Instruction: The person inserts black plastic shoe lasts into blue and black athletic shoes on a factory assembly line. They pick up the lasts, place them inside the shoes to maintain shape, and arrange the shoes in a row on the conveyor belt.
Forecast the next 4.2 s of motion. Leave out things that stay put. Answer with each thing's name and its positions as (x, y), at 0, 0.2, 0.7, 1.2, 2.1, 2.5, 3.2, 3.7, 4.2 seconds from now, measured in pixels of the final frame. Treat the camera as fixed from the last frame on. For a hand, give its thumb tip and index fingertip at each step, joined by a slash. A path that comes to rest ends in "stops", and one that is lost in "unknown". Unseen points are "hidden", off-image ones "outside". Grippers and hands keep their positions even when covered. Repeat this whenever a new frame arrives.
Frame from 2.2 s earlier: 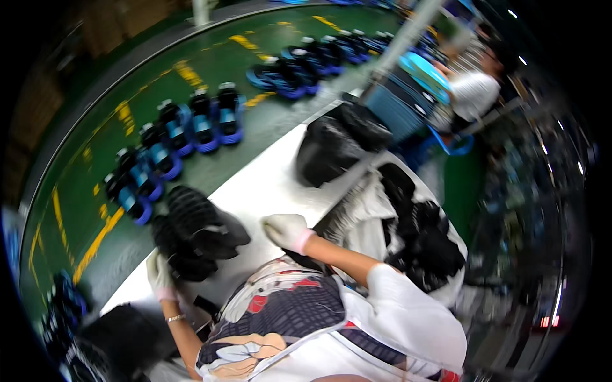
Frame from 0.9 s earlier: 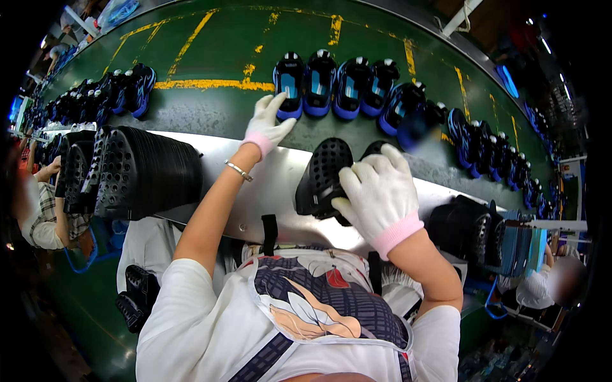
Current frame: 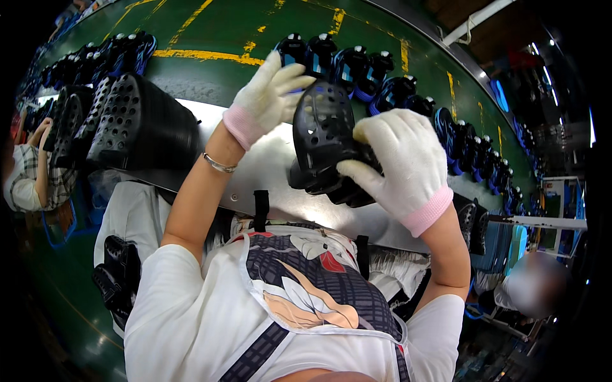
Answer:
black perforated shoe last: (323, 129) (292, 89) (299, 76) (293, 66) hidden hidden hidden hidden hidden
blue and black athletic shoe: (290, 53) (290, 53) (290, 53) (279, 48) (282, 50) (280, 48) (278, 47) (276, 48) (263, 47)
blue and black athletic shoe: (320, 55) (320, 55) (320, 55) (320, 55) (320, 55) (320, 55) (320, 55) (320, 55) (311, 40)
left hand: (279, 55)/(307, 70) (270, 41)/(308, 56) (277, 62)/(278, 66) (302, 90)/(296, 88) (302, 91)/(296, 93) (299, 90)/(293, 90) (293, 88)/(286, 89) (288, 82)/(281, 79) (329, 86)/(330, 66)
right hand: (347, 163)/(365, 138) (317, 112)/(328, 89) (304, 79)/(324, 81) (300, 61)/(307, 61) (291, 64)/(298, 63) (293, 56)/(296, 56) (284, 57)/(289, 54) (395, 93)/(404, 93) (416, 133)/(422, 133)

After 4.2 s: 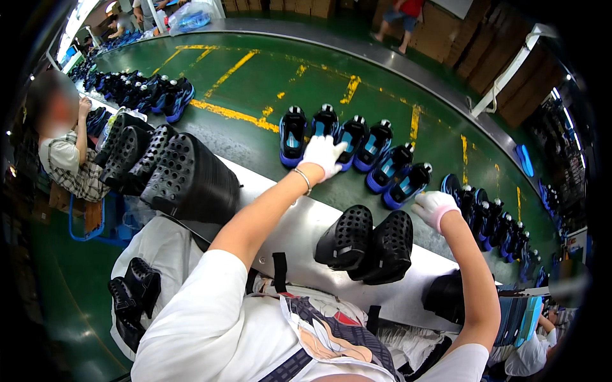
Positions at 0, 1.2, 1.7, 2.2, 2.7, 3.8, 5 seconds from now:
black perforated shoe last: (392, 244) (392, 244) (398, 241) (407, 240) (340, 164) (352, 158) hidden
blue and black athletic shoe: (323, 129) (351, 151) (353, 150) (353, 150) (353, 150) (346, 145) (343, 144)
blue and black athletic shoe: (351, 141) (374, 166) (375, 152) stops
blue and black athletic shoe: (407, 185) (437, 199) (435, 191) stops
left hand: (342, 166)/(343, 147) (364, 187)/(371, 171) (339, 184)/(343, 168) (339, 182)/(343, 169) (338, 158)/(364, 161) (354, 184)/(349, 179) (350, 179)/(342, 175)
right hand: (415, 208)/(422, 208) (427, 227)/(429, 222) (405, 263)/(418, 247) (422, 263)/(435, 249) (360, 198)/(372, 179) (350, 156)/(363, 159) (348, 151)/(355, 148)

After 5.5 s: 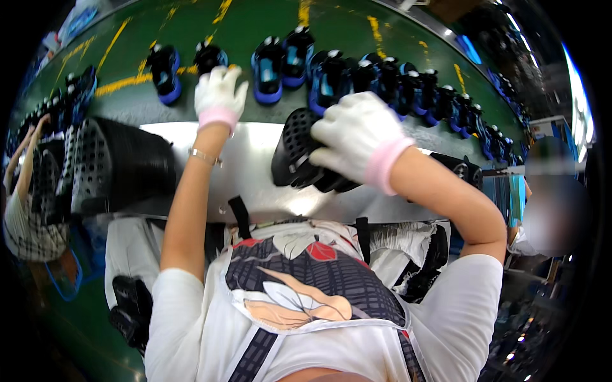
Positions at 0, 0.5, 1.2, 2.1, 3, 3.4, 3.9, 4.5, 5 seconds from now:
black perforated shoe last: (302, 143) (299, 147) (265, 109) (316, 94) (229, 84) (271, 67) (255, 73) hidden hidden
blue and black athletic shoe: (210, 65) (191, 70) stops
blue and black athletic shoe: (268, 69) (268, 69) (268, 69) (268, 69) (268, 69) (244, 62) (237, 69) (233, 72) (231, 74)
left hand: (242, 85)/(236, 74) (258, 112)/(255, 100) (240, 66)/(291, 67) (267, 59)/(307, 60) (202, 60)/(219, 64) (258, 88)/(251, 82) (274, 95)/(266, 91) (271, 101)/(262, 103) (268, 101)/(259, 103)
right hand: (318, 151)/(331, 140) (307, 165)/(319, 149) (295, 146)/(311, 122) (354, 132)/(361, 100) (240, 95)/(269, 92) (285, 70)/(307, 73) (266, 67)/(284, 62) (249, 81)/(251, 77) (246, 78)/(248, 76)

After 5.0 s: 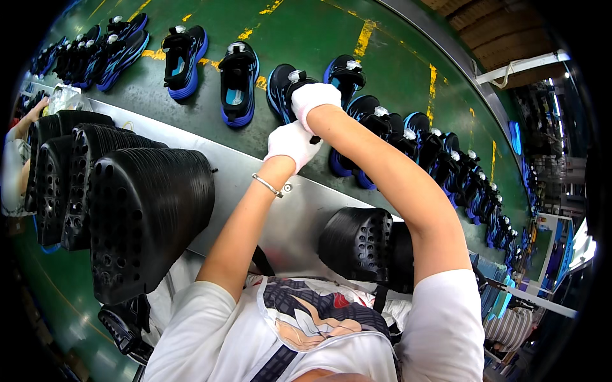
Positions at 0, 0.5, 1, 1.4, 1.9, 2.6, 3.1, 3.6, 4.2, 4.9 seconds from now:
black perforated shoe last: (404, 254) (404, 254) (404, 254) (404, 254) (404, 254) (413, 255) (389, 237) (349, 168) (354, 135) hidden
blue and black athletic shoe: (285, 94) (285, 89) (256, 72) stops
blue and black athletic shoe: (343, 76) (343, 76) (322, 76) (310, 87) (334, 115) (336, 115) (336, 115) (336, 115) (330, 103) (318, 100)
left hand: (318, 143)/(306, 139) (317, 136)/(304, 131) (320, 107)/(320, 94) (324, 127)/(314, 119) (348, 158)/(337, 147) (346, 184)/(347, 168) (401, 238)/(416, 216) (363, 180)/(376, 166) (344, 158)/(343, 142) (341, 154)/(329, 145)
right hand: (303, 108)/(304, 104) (300, 108)/(307, 106) (378, 202)/(366, 184) (413, 193)/(402, 177) (446, 245)/(444, 235) (415, 279)/(432, 265) (403, 284)/(425, 267) (372, 203)/(392, 196) (368, 139)/(382, 145) (325, 120)/(329, 121)

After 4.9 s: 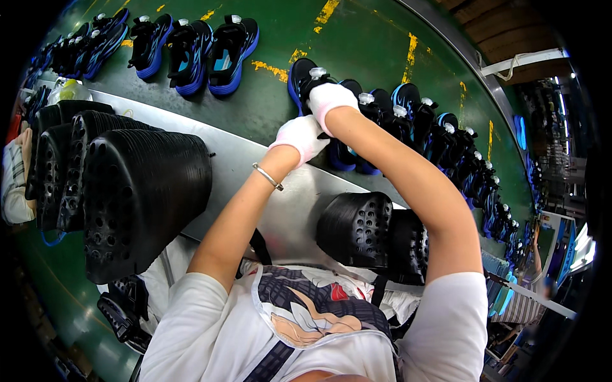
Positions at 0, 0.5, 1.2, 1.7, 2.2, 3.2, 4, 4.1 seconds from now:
black perforated shoe last: (369, 229) (369, 229) (369, 229) (376, 226) (375, 225) (367, 235) (363, 192) (364, 196)
blue and black athletic shoe: (306, 86) (305, 86) (293, 77) (288, 78) stops
left hand: (331, 139)/(319, 131) (326, 138)/(314, 130) (293, 110)/(294, 89) (323, 166)/(322, 146) (327, 175)/(329, 155) (317, 167)/(322, 151) (334, 137)/(353, 116) (340, 142)/(360, 119)
right hand: (313, 106)/(319, 106) (313, 104)/(314, 98) (400, 227)/(406, 217) (372, 238)/(389, 228) (375, 236)/(391, 226) (370, 240)/(374, 230) (392, 276)/(408, 256) (391, 277)/(406, 253)

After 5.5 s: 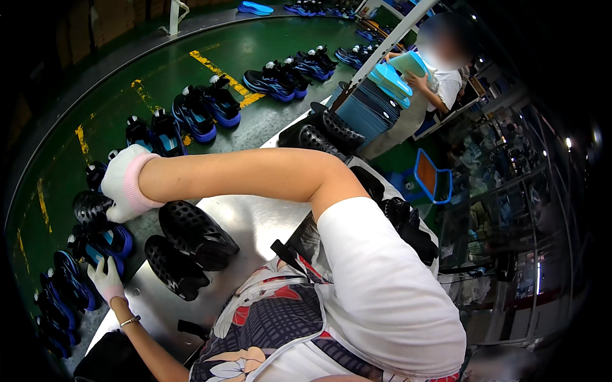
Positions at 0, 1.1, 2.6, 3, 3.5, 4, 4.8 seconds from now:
black perforated shoe last: (94, 210) (96, 245) hidden hidden hidden hidden hidden
blue and black athletic shoe: (96, 253) (90, 246) (77, 238) (84, 249) (88, 259) stops
blue and black athletic shoe: (113, 235) (113, 235) (113, 235) (113, 235) (99, 227) (128, 209) (125, 210)
blue and black athletic shoe: (132, 175) (132, 175) (132, 175) (132, 175) (124, 177) (167, 166) (167, 174)
left hand: (108, 258)/(101, 258) (120, 253)/(113, 248) (122, 258)/(118, 258) (111, 250)/(98, 246) (120, 236)/(110, 237) (152, 227)/(142, 225) (142, 229)/(132, 221)
right hand: (117, 216)/(133, 199) (101, 242)/(111, 218) (97, 255)/(95, 251) (113, 176)/(114, 165) (124, 211)/(117, 197) (164, 194)/(163, 182) (255, 227)/(258, 227)

